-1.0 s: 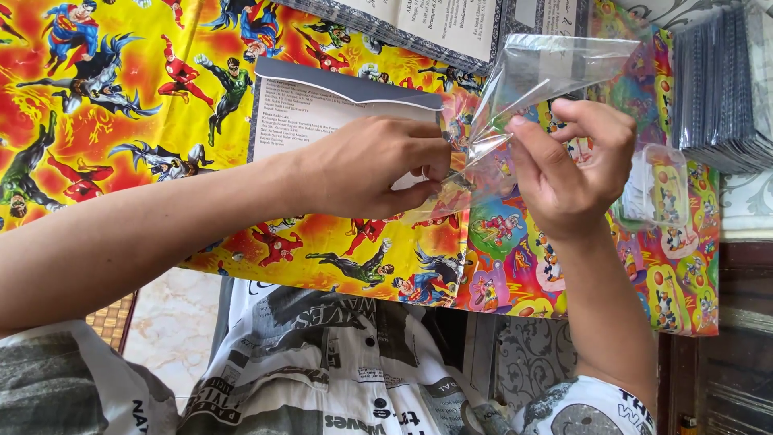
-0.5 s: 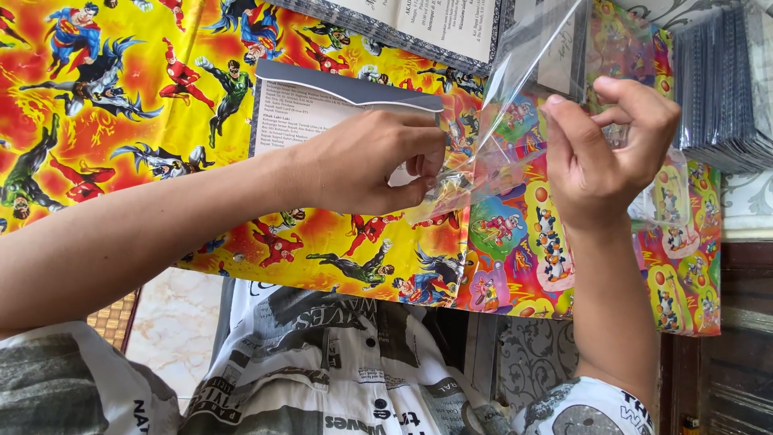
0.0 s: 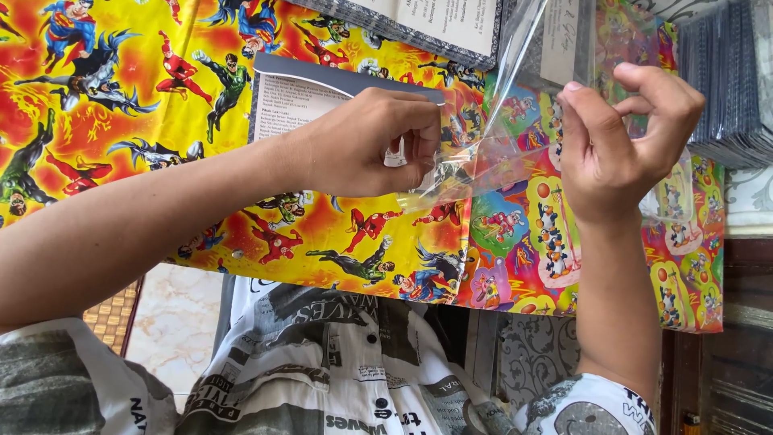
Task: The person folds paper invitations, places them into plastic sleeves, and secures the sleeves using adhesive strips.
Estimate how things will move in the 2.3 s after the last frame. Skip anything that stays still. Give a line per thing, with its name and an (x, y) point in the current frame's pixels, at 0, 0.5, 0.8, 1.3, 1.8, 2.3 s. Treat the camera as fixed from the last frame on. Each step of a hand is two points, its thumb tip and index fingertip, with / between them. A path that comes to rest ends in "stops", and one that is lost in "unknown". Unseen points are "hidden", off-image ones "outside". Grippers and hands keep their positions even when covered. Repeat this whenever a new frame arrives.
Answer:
clear plastic sleeve with white label: (513, 109) (517, 108) (510, 118) (485, 164) (473, 186) (460, 192)
left hand: (417, 168)/(418, 162) (425, 162)/(419, 157) (435, 149)/(416, 162) (408, 110)/(413, 144) (416, 123)/(408, 119) (413, 138)/(419, 141)
right hand: (580, 78)/(567, 89) (575, 86)/(579, 83) (531, 116)/(647, 57) (560, 111)/(576, 85) (531, 119)/(522, 138) (500, 128)/(497, 133)

